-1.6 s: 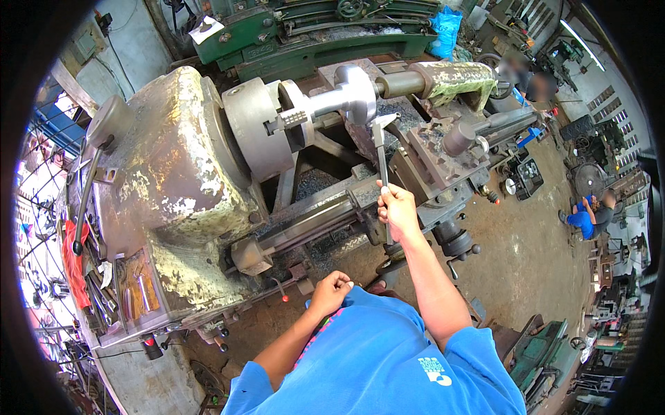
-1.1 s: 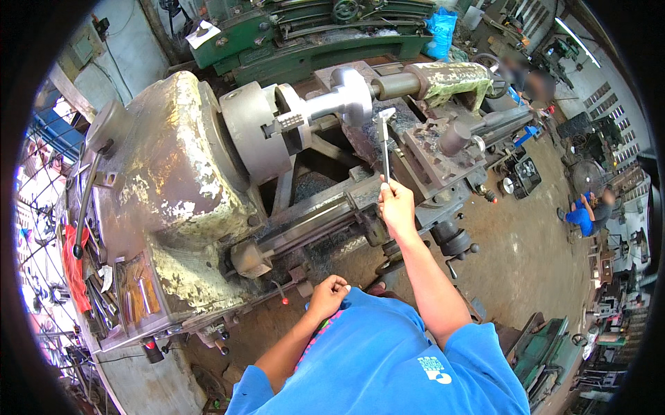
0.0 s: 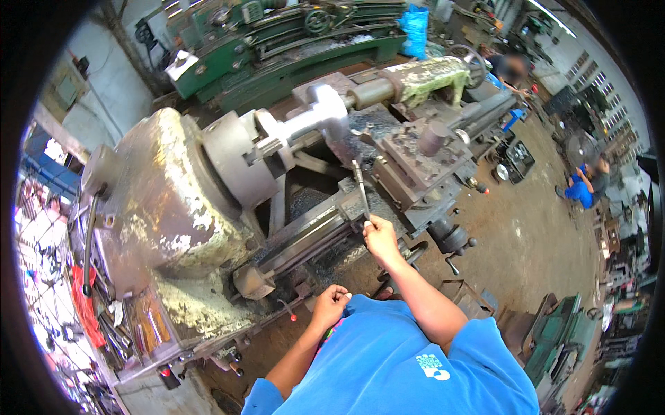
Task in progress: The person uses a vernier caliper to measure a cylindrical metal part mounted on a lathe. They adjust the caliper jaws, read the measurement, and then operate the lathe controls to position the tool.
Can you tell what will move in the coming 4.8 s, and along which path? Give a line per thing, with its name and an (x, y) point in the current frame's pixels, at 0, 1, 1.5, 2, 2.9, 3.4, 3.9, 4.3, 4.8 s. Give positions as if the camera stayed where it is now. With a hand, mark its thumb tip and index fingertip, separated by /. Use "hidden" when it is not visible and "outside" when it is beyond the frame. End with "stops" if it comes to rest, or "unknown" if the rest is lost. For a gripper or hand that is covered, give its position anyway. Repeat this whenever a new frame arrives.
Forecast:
steel vernier caliper: (362, 190) (521, 327) (578, 371) (572, 383) (543, 355) (525, 323) (520, 289) (497, 254) (529, 213)
left hand: (349, 295)/(346, 294) (462, 314)/(460, 314) (523, 358)/(528, 353) (528, 369)/(532, 364) (491, 347)/(490, 342) (474, 327)/(470, 324) (476, 308)/(472, 303) (464, 307)/(463, 303) (443, 290)/(440, 288)
right hand: (363, 223)/(359, 219) (519, 320)/(512, 310) (573, 369)/(563, 367) (562, 385)/(552, 381) (533, 355)/(532, 346) (514, 324)/(517, 316) (492, 293)/(491, 289) (469, 284)/(467, 282) (512, 243)/(508, 238)

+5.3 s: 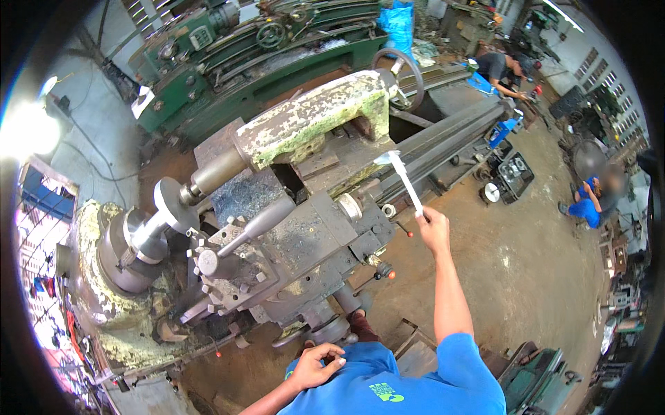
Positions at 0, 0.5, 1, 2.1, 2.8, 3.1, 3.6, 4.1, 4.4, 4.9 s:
steel vernier caliper: (407, 185) (365, 155) (367, 188) (274, 276) stops
carriage handwheel: (293, 335) (293, 335) (293, 335) (321, 324) (330, 314) (326, 316) (322, 324) (308, 330) (304, 332) (303, 335)
cross-slide crank with dial: (330, 332) (330, 332) (330, 332) (346, 329) (343, 330) (338, 325) (343, 330) (338, 333) stops
left hand: (341, 362)/(341, 354) (344, 356)/(340, 351) (332, 351)/(330, 348) (349, 330)/(350, 336) (346, 311)/(352, 312) (347, 311)/(351, 315) (345, 316)/(346, 323) (309, 341)/(309, 345) (343, 326)/(344, 330) (346, 327)/(344, 334)
right hand: (420, 215)/(422, 209) (378, 185)/(378, 177) (393, 225)/(391, 214) (348, 348)/(347, 349) (365, 326)/(370, 330) (364, 336)/(373, 338) (370, 342)/(377, 340) (340, 363)/(342, 370) (361, 345)/(365, 346) (369, 341)/(374, 344)

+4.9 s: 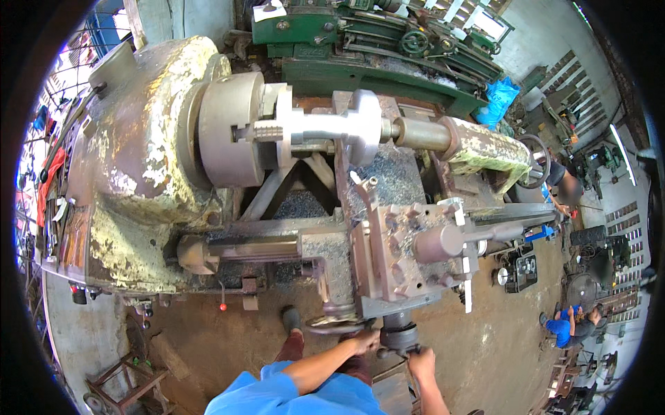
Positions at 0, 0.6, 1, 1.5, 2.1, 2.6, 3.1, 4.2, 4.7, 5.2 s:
square tool post with bolts: (416, 249) (416, 249) (416, 249) (416, 249) (416, 249) (416, 249) (416, 249) (416, 249) (400, 258) (391, 259)
tool post locking lever: (495, 232) (495, 232) (495, 232) (495, 232) (495, 232) (480, 242) (485, 242) (431, 332) (431, 332) (466, 294)
cross-slide crank with dial: (399, 339) (384, 343) (383, 341) (373, 334) (384, 338) stops
left hand: (378, 333)/(373, 339) (363, 339)/(356, 344) (280, 340)/(273, 342) (399, 274)/(414, 228) (398, 291)/(348, 239) (404, 296)/(348, 242) (405, 294)/(350, 243) (408, 291)/(350, 238) (397, 285)/(357, 227) (309, 309)/(296, 285)
right hand: (407, 353)/(408, 358) (366, 367)/(369, 368) (372, 361)/(375, 362) (366, 354)/(368, 351) (530, 330)/(527, 323) (545, 235)/(537, 220) (531, 227)/(520, 216) (475, 223)/(455, 204) (463, 243)/(443, 221) (513, 297)/(495, 273)

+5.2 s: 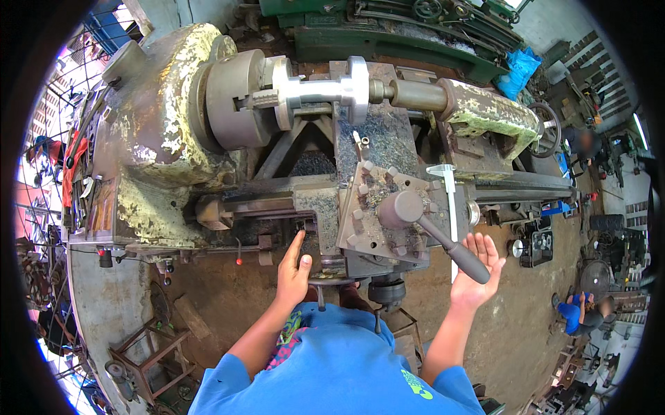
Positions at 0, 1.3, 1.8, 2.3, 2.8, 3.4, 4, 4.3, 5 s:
tool post locking lever: (457, 252) (456, 243) (456, 243) (457, 245) (436, 148) (438, 172) (447, 139) (454, 184) (456, 192)
left hand: (309, 257)/(301, 236) (350, 242)/(344, 201) (348, 241)/(344, 201) (349, 242)/(345, 199) (292, 244)/(292, 231) (292, 283)/(292, 279) (302, 318)/(304, 316) (303, 264)/(312, 271) (301, 275)/(309, 278)
right hand: (507, 262)/(489, 235) (476, 215)/(465, 195) (512, 248)/(501, 215) (517, 265)/(506, 232) (383, 284)/(382, 268) (440, 163)/(448, 161) (447, 136)/(457, 125) (453, 173)/(458, 163) (381, 320)/(414, 293)

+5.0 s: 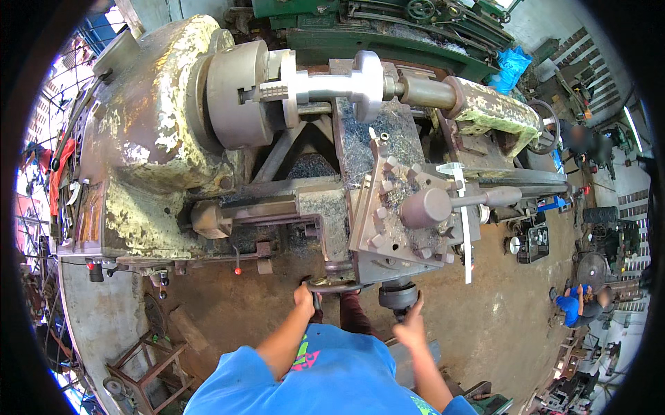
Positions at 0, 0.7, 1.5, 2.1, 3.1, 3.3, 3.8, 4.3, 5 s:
left hand: (303, 282)/(312, 285) (364, 291)/(368, 294) (311, 276)/(314, 276) (248, 272)/(232, 268) (288, 271)/(293, 279) (310, 271)/(313, 279) (311, 277)/(312, 284) (309, 280)/(308, 286) (312, 280)/(313, 284)
right hand: (391, 324)/(423, 295) (402, 324)/(399, 323) (387, 332)/(383, 333) (391, 328)/(394, 328) (391, 312)/(407, 292) (400, 312)/(392, 296) (390, 309)/(380, 314) (392, 327)/(391, 333) (375, 302)/(419, 280)

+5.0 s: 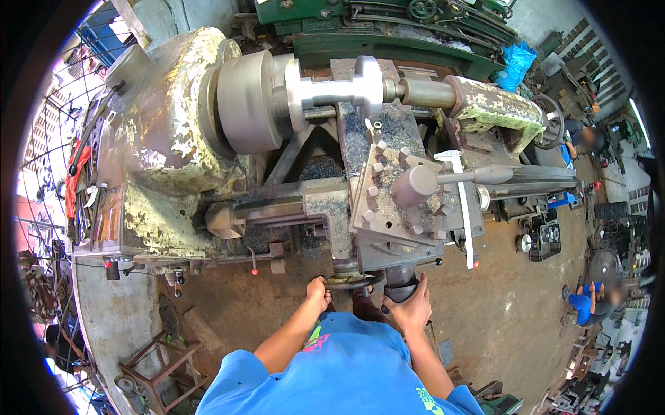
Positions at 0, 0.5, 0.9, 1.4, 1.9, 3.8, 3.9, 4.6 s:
right hand: (384, 299)/(427, 276) (393, 298)/(422, 275) (397, 297)/(416, 274) (396, 297)/(417, 271) (394, 296)/(421, 273) stops

